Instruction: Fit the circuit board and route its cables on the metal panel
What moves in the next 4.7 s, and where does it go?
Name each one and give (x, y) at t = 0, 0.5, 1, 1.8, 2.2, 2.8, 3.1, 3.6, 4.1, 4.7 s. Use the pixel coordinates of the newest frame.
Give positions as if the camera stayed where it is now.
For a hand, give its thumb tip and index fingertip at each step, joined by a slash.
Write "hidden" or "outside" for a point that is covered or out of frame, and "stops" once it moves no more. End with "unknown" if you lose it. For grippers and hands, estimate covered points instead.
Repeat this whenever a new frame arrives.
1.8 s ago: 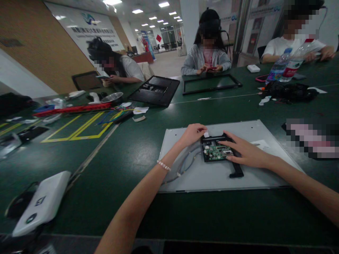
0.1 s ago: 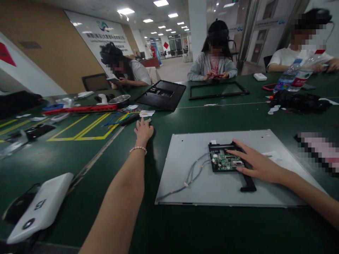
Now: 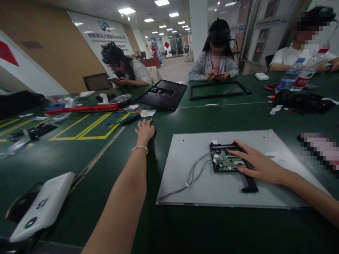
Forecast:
long white tape strip: (148, 121) (149, 121) (146, 122) (145, 123) (153, 125) (201, 143) (208, 157) (211, 163) (207, 164) (206, 168)
left hand: (152, 126)/(151, 122) (151, 126)/(146, 122) (151, 125)/(144, 123) (146, 125)/(141, 122) (150, 122)/(150, 117) (198, 137)/(201, 132) (202, 149)/(207, 144) (208, 160)/(209, 148) (206, 158)/(207, 151) (200, 162)/(203, 159)

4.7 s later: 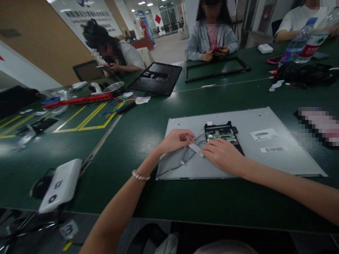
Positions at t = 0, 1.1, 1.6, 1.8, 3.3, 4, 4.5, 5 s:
left hand: (192, 143)/(195, 140) (193, 141)/(193, 139) (194, 149)/(193, 150) (195, 148)/(191, 147) (193, 148)/(190, 148) (193, 149)/(190, 148) (194, 149)/(190, 148) (170, 120)/(170, 119)
right hand: (208, 154)/(203, 155) (205, 162)/(195, 160) (205, 163)/(194, 160) (205, 162)/(195, 159) (204, 164)/(200, 163) (213, 166)/(209, 163) (300, 121)/(305, 124) (287, 126)/(293, 127)

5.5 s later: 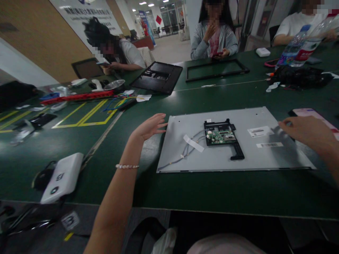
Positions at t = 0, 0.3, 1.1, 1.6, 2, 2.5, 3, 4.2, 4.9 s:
grey metal panel: (226, 139) (218, 138) (204, 139) (186, 141) (179, 142) (163, 140) (160, 139) (156, 142) (156, 142)
green circuit board in black bracket with cables: (219, 134) (212, 134) (198, 134) (174, 136) (173, 137) (156, 136) (154, 134) (150, 133) (150, 133)
long white tape strip: (193, 144) (186, 143) (171, 142) (155, 143) (147, 144) (131, 143) (129, 142) (123, 141) (123, 141)
small white tape piece: (209, 121) (203, 121) (190, 121) (175, 122) (169, 124) (154, 123) (151, 122) hidden hidden
left hand: (166, 116)/(166, 115) (168, 118)/(164, 113) (167, 118)/(161, 110) (205, 137)/(206, 127) (215, 150)/(217, 140) (209, 147)/(210, 135) (202, 143)/(203, 137) (159, 125)/(155, 124) (153, 124)/(152, 124)
right hand: (280, 124)/(283, 126) (271, 126)/(274, 128) (254, 131)/(254, 131) (233, 140)/(239, 140) (225, 140)/(229, 134) (210, 137)/(208, 137) (201, 137)/(196, 129) (192, 143)/(191, 132) (192, 142)/(191, 132)

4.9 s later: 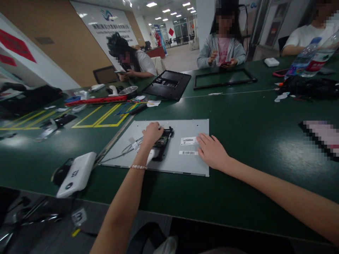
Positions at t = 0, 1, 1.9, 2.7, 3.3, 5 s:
grey metal panel: (164, 146) (164, 146) (164, 146) (164, 146) (164, 146) (178, 153)
green circuit board in black bracket with cables: (162, 140) (162, 140) (162, 140) (162, 140) (162, 140) (172, 143)
long white tape strip: (135, 145) (135, 145) (133, 142) (158, 117) stops
left hand: (162, 128)/(160, 128) (155, 122)/(155, 121) (135, 131)/(131, 132) (156, 117)/(150, 112) (166, 123)/(166, 120) unknown
right hand: (198, 148)/(197, 138) (198, 148)/(197, 138) (198, 149)/(196, 139) (198, 148)/(196, 138) (198, 149)/(195, 139) (226, 161)/(219, 145)

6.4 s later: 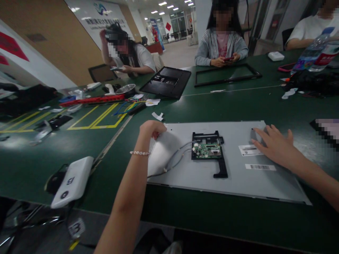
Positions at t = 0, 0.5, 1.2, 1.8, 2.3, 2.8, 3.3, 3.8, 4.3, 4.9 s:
grey metal panel: (213, 158) (229, 155) (240, 154) stops
green circuit board in black bracket with cables: (207, 148) (221, 148) (233, 147) (233, 147) (233, 147) (233, 147) (231, 147) (231, 147) (229, 147) (234, 147)
left hand: (164, 135)/(161, 139) (185, 137)/(170, 139) (193, 138)/(176, 139) (193, 138)/(178, 137) (194, 129)/(179, 131) (191, 128)/(178, 129) (218, 133)/(220, 128) (218, 139)/(226, 137) (211, 140)/(218, 136) (226, 158)/(233, 134)
right hand: (254, 141)/(254, 130) (264, 137)/(265, 128) (273, 132)/(275, 125) (284, 132)/(277, 126) unknown

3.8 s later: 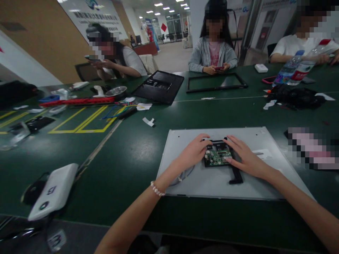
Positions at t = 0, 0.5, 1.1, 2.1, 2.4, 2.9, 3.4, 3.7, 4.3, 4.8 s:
left hand: (205, 148)/(213, 146) (199, 149)/(205, 145) (212, 167)/(218, 145) (209, 172)/(210, 139) (210, 174)/(210, 139) (209, 173)/(211, 140) (185, 140)/(184, 127) (160, 127)/(157, 120) (155, 125)/(154, 124) (153, 123)/(155, 120)

